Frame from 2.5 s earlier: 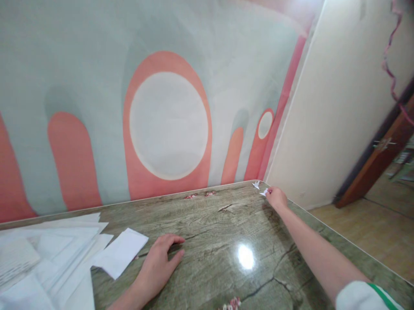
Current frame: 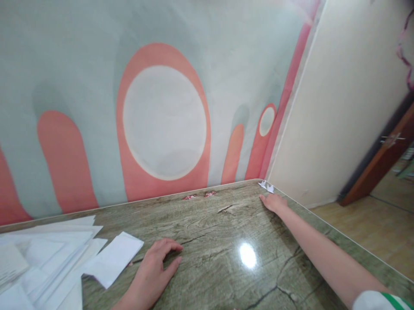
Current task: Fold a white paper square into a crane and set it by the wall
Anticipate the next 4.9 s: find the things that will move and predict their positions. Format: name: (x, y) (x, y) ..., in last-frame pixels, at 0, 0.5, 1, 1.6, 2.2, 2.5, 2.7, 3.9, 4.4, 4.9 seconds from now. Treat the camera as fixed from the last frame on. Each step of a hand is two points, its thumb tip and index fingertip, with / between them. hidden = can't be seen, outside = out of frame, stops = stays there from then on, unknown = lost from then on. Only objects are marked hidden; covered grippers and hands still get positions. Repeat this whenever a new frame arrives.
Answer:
white paper square: (115, 258) (115, 258) (115, 258) (127, 258) (124, 260) (125, 261) (124, 263) outside outside (184, 303)
left hand: (179, 258)/(182, 253) (179, 258)/(182, 253) (179, 267)/(182, 258) (130, 281)/(122, 254) (117, 290)/(112, 267) (116, 289)/(112, 262) (103, 284)/(112, 263) outside outside/(181, 284) outside

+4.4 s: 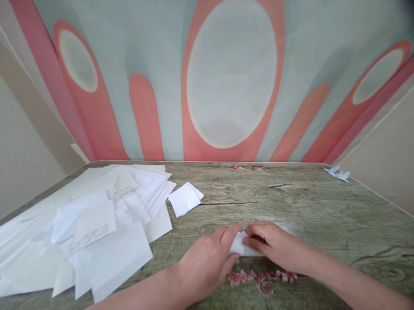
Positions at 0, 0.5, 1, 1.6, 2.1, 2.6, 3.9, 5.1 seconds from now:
white paper square: (242, 245) (240, 240) (241, 243) (243, 246) (244, 245) (244, 235) (243, 230) (242, 230)
left hand: (235, 257)/(241, 226) (259, 303)/(251, 257) outside/(250, 257) (249, 283)/(250, 256) (247, 276)/(249, 255) (235, 254)/(247, 241) (233, 240)/(245, 235) (233, 240)/(242, 237)
right hand: (245, 239)/(251, 248) (242, 238)/(251, 246) (244, 235)/(250, 241) (248, 239)/(251, 245) (255, 252)/(245, 252) (258, 246)/(244, 233) (256, 237)/(244, 225) (255, 237)/(242, 227)

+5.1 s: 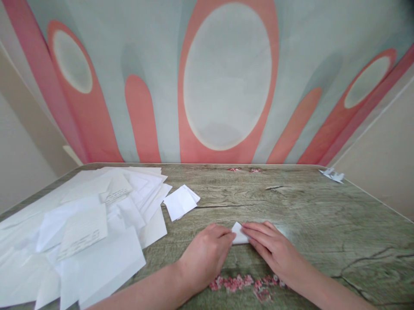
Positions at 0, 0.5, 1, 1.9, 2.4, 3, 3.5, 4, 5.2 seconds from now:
left hand: (230, 245)/(239, 242) (229, 245)/(239, 242) (228, 247)/(239, 241) (230, 248)/(237, 241) (236, 250)/(241, 238) (235, 250)/(241, 238) (231, 251)/(240, 237) (232, 250)/(239, 237) (242, 262)/(239, 241)
right hand: (252, 241)/(239, 231) (252, 242)/(239, 232) (251, 242)/(239, 233) (251, 241)/(238, 233) (251, 242)/(241, 227) (255, 244)/(242, 235) (255, 242)/(240, 233) (254, 246)/(240, 235) (254, 255)/(240, 244)

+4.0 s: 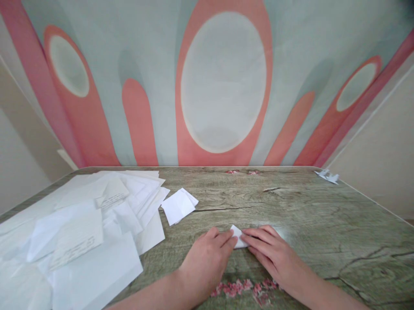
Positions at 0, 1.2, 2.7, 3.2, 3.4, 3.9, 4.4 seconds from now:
left hand: (231, 253)/(238, 240) (241, 266)/(237, 244) (252, 287)/(239, 248) (235, 285)/(220, 252) (234, 286)/(221, 252) (232, 280)/(224, 256) (232, 273)/(224, 260)
right hand: (253, 248)/(238, 237) (253, 257)/(239, 247) (251, 259)/(241, 246) (254, 258)/(242, 247) (263, 257)/(250, 246) (267, 236)/(252, 230) (238, 235)/(232, 222)

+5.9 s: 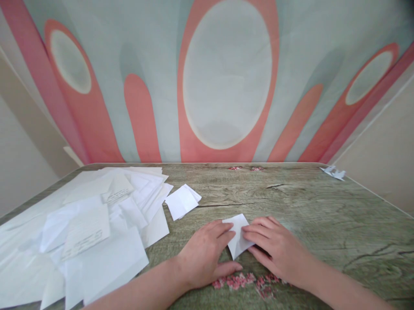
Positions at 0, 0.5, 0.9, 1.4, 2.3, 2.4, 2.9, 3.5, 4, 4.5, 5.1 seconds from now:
left hand: (241, 273)/(238, 237) (232, 245)/(236, 238) (228, 237)/(229, 241) (228, 237)/(233, 225) unknown
right hand: (252, 247)/(242, 242) (254, 243)/(244, 243) (254, 242)/(252, 251) (248, 227)/(253, 239) (249, 228)/(248, 230) (248, 227)/(246, 228) (247, 227)/(236, 221) (247, 228)/(236, 225) (246, 228)/(235, 221) (249, 231)/(238, 227) (251, 236)/(242, 238)

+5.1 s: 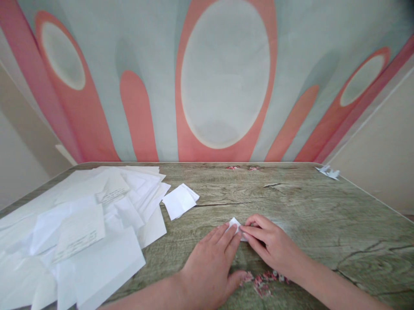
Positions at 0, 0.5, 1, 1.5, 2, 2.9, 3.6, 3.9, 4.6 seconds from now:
white paper square: (237, 229) (237, 228) (234, 222) (235, 223) (236, 225) (234, 224) (230, 226) (232, 224) (236, 230)
left hand: (251, 276)/(245, 234) (251, 276)/(244, 233) (246, 265)/(240, 229) (240, 262)/(237, 222) (245, 265)/(239, 233) (244, 265)/(241, 233) (229, 262)/(216, 236) (236, 270)/(227, 236) (314, 302)/(311, 262)
right hand: (249, 235)/(240, 237) (247, 243)/(239, 238) (248, 236)/(238, 230) (244, 244)/(234, 234) (253, 244)/(244, 235) (250, 243)/(240, 233) (254, 241)/(242, 233) (249, 235)/(244, 237) (243, 177)/(234, 177)

